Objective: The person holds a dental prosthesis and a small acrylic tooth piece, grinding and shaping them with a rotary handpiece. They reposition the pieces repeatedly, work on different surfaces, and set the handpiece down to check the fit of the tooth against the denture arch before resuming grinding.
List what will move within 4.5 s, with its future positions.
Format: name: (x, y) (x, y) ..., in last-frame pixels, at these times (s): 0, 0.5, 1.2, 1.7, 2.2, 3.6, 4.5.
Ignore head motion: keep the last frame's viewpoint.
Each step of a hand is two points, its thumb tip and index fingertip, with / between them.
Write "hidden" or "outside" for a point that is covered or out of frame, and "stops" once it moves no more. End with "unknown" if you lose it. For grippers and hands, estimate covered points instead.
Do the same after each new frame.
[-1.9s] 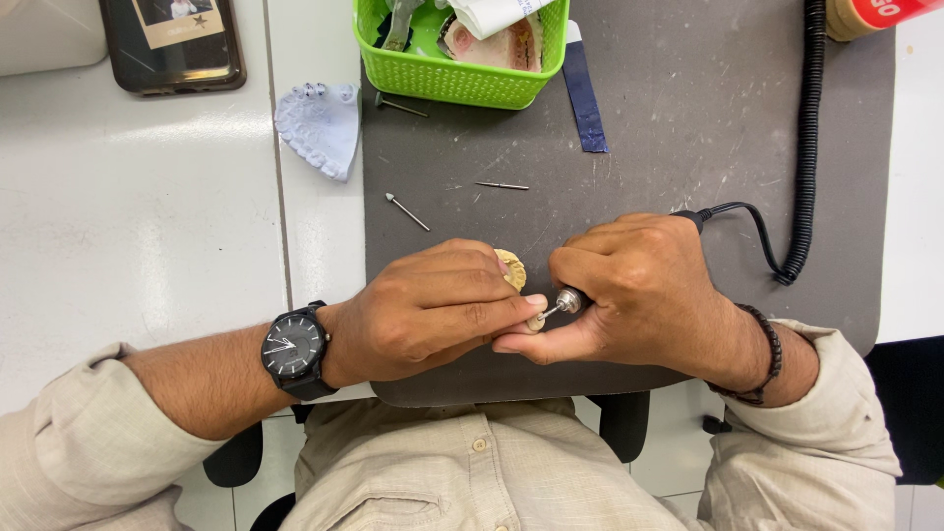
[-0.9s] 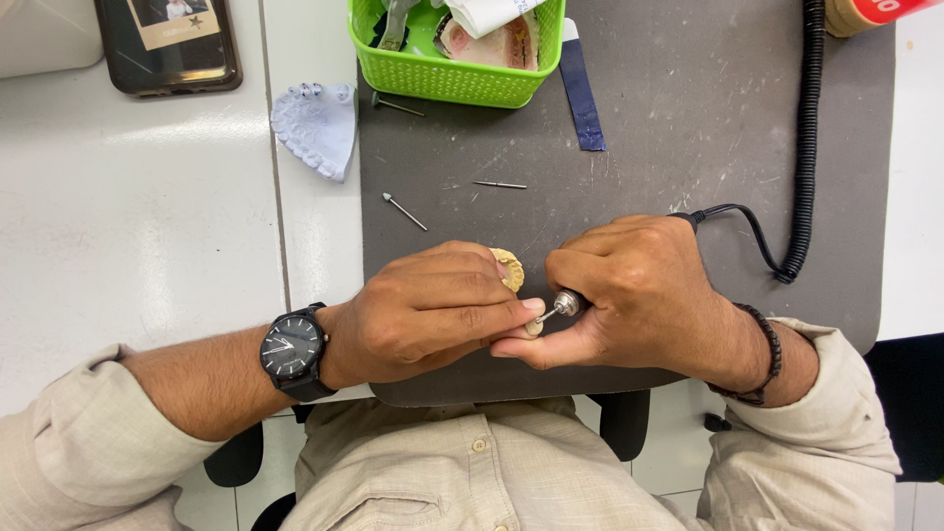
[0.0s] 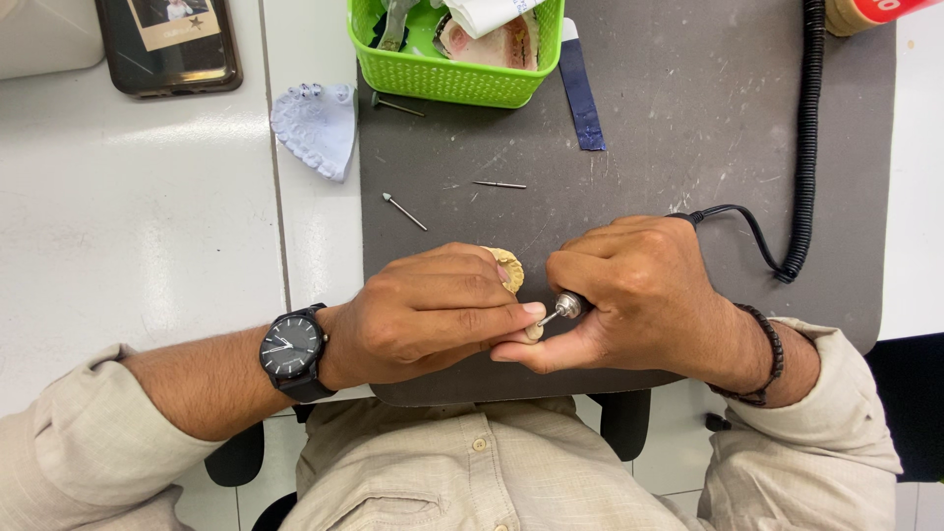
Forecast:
black corded rotary handpiece: (571, 304) (570, 308) (568, 308) (568, 310) (566, 314) (573, 312) (606, 336)
small ivory acrylic tooth piece: (534, 330) (534, 333) (534, 332) (532, 328) (531, 325) (534, 336) (525, 314)
right hand: (503, 355)/(589, 304) (503, 358)/(584, 310) (502, 355)/(582, 306) (502, 352)/(589, 311) (497, 351)/(586, 314) (502, 363)/(595, 309) (529, 322)/(542, 311)

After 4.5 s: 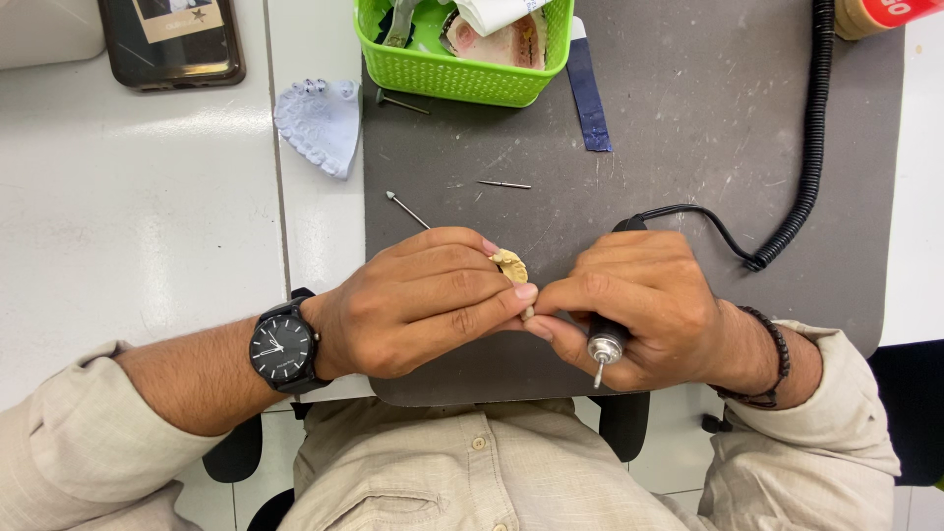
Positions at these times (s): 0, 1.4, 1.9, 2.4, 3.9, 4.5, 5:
black corded rotary handpiece: (608, 336) (574, 291) (572, 295) (569, 299) (570, 305) (649, 255) (690, 226)
small ivory acrylic tooth piece: (527, 313) (531, 313) (532, 316) (531, 315) (532, 320) (561, 271) (620, 282)
left hand: (511, 331)/(532, 293) (519, 328)/(538, 300) (520, 334)/(537, 299) (518, 332)/(537, 297) (517, 339)/(538, 304) (509, 437)/(524, 303) outside
right hand: (531, 321)/(544, 310) (507, 332)/(608, 293) (504, 337)/(606, 294) (503, 338)/(601, 298) (504, 344)/(587, 308) (577, 280)/(581, 272) (643, 287)/(631, 278)

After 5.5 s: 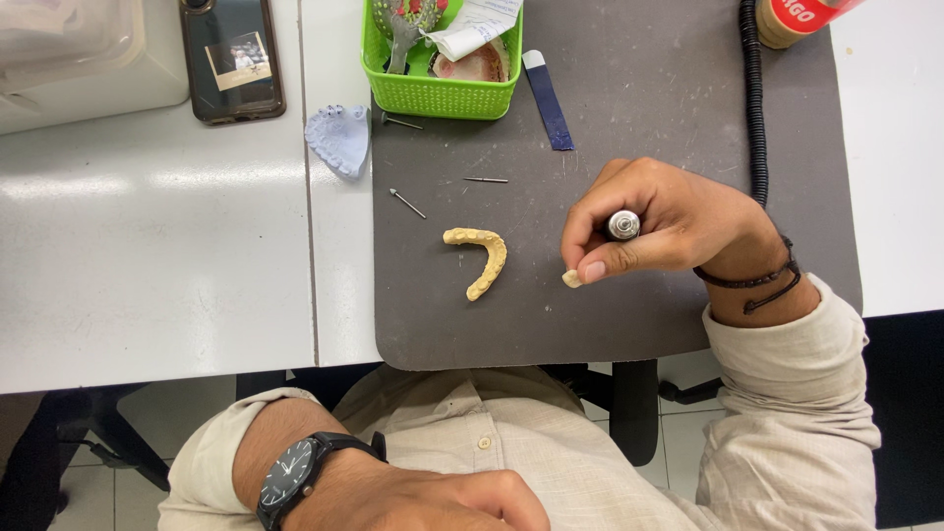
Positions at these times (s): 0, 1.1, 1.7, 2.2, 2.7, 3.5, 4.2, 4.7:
black corded rotary handpiece: (621, 226) (586, 226) (564, 257) stops
small ivory acrylic tooth piece: (571, 277) (512, 222) (528, 268) (530, 274) stops
left hand: outside (505, 244)/(513, 209) (516, 283)/(529, 256) (518, 289)/(528, 259) (522, 290)/(528, 261) stops
right hand: (588, 279)/(584, 277) (514, 247)/(530, 221) (502, 293)/(586, 251) (502, 297)/(582, 259) (503, 296)/(578, 263) (507, 296)/(583, 266) (506, 300)/(579, 267) (510, 301)/(574, 269)

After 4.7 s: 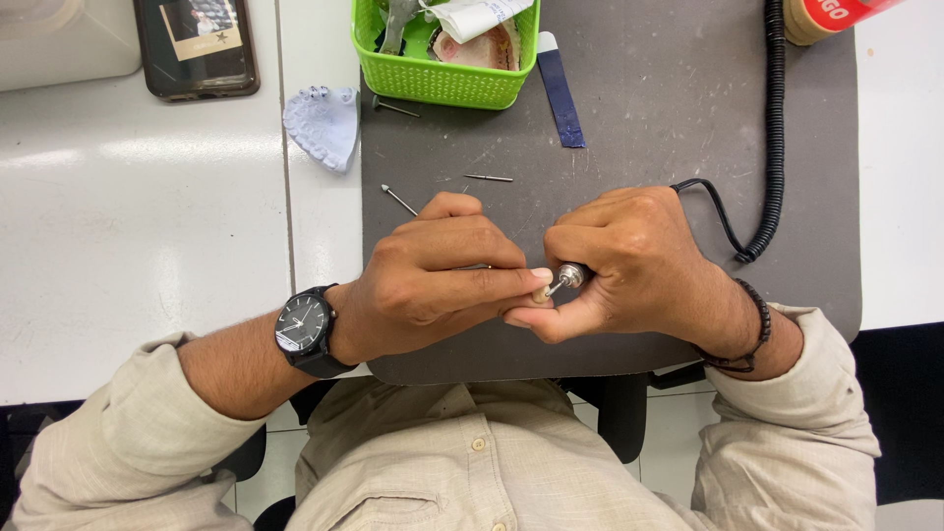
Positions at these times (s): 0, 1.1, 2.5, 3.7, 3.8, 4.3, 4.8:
black corded rotary handpiece: (574, 274) (611, 235) (583, 279) (584, 275) (583, 278) (581, 278) (637, 180)
small ivory acrylic tooth piece: (541, 294) (530, 241) (549, 296) (549, 295) (549, 295) (549, 293) (537, 257)
left hand: (527, 311)/(540, 282) (528, 271)/(514, 245) (529, 316)/(546, 291) (532, 313)/(547, 287) (532, 313)/(546, 287) (531, 311)/(546, 285) (530, 277)/(538, 250)
right hand: (513, 313)/(582, 280) (546, 251)/(545, 237) (512, 326)/(602, 272) (517, 320)/(601, 272) (518, 321)/(602, 274) (518, 318)/(598, 274) (590, 202)/(603, 181)

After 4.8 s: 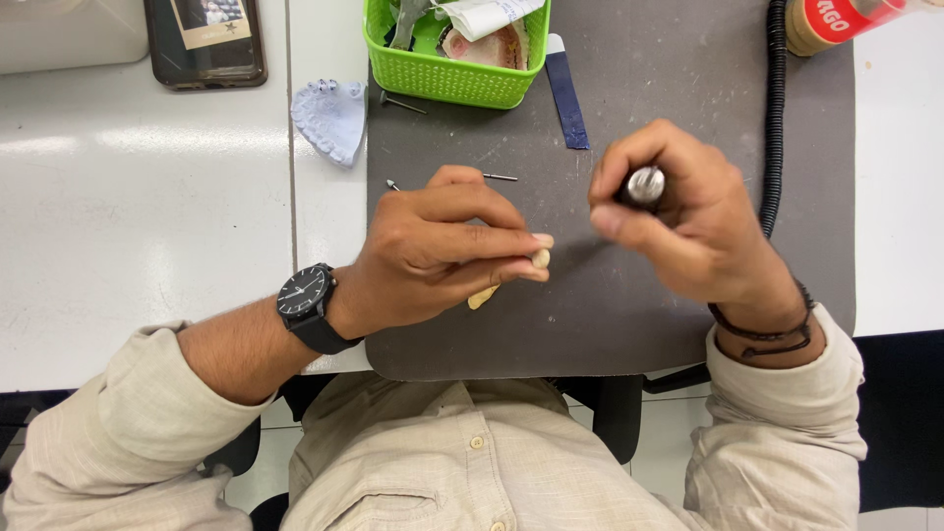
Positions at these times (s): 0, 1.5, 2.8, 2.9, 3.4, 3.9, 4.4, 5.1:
black corded rotary handpiece: (642, 186) (614, 234) (578, 253) stops
small ivory acrylic tooth piece: (541, 258) (538, 235) (545, 271) stops
left hand: (534, 278)/(543, 251) (531, 261)/(530, 229) (527, 295)/(539, 264) stops
right hand: (595, 206)/(608, 186) (553, 262)/(565, 238) (511, 299)/(595, 256) (513, 299)/(594, 256) (512, 299)/(588, 256) stops

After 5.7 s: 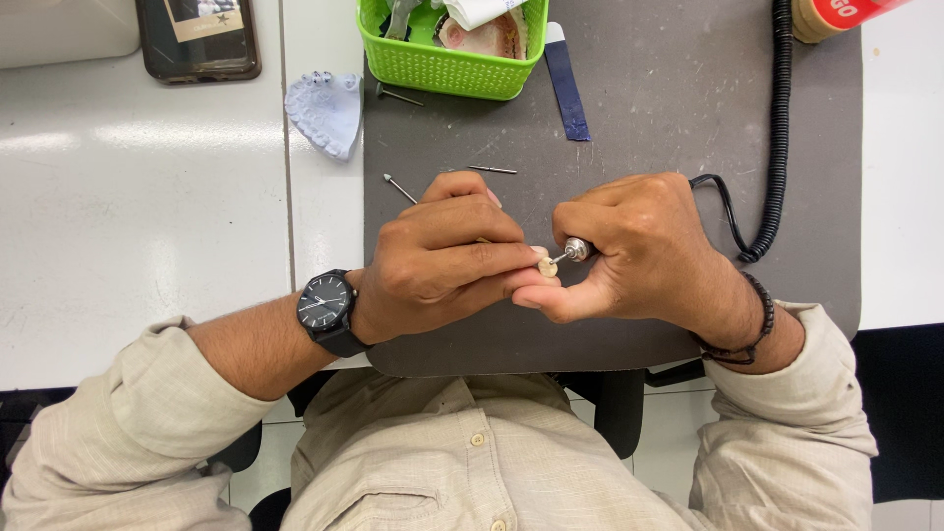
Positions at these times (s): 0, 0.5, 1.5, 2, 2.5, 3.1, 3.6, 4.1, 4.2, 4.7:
black corded rotary handpiece: (578, 248) (582, 244) (621, 215) (620, 210) (620, 210) (587, 243) stops
small ivory acrylic tooth piece: (547, 267) (547, 263) (537, 220) (533, 209) (534, 197) (552, 262) stops
left hand: (534, 285)/(533, 265) (538, 281)/(534, 259) (538, 240)/(522, 224) (535, 228)/(528, 206) (530, 225)/(531, 186) (530, 280)/(553, 251) (529, 284)/(547, 256) stops
right hand: (517, 292)/(585, 253) (519, 287)/(585, 247) (554, 219)/(548, 208) (552, 213)/(547, 195) (552, 217)/(553, 191) (514, 286)/(598, 242) stops

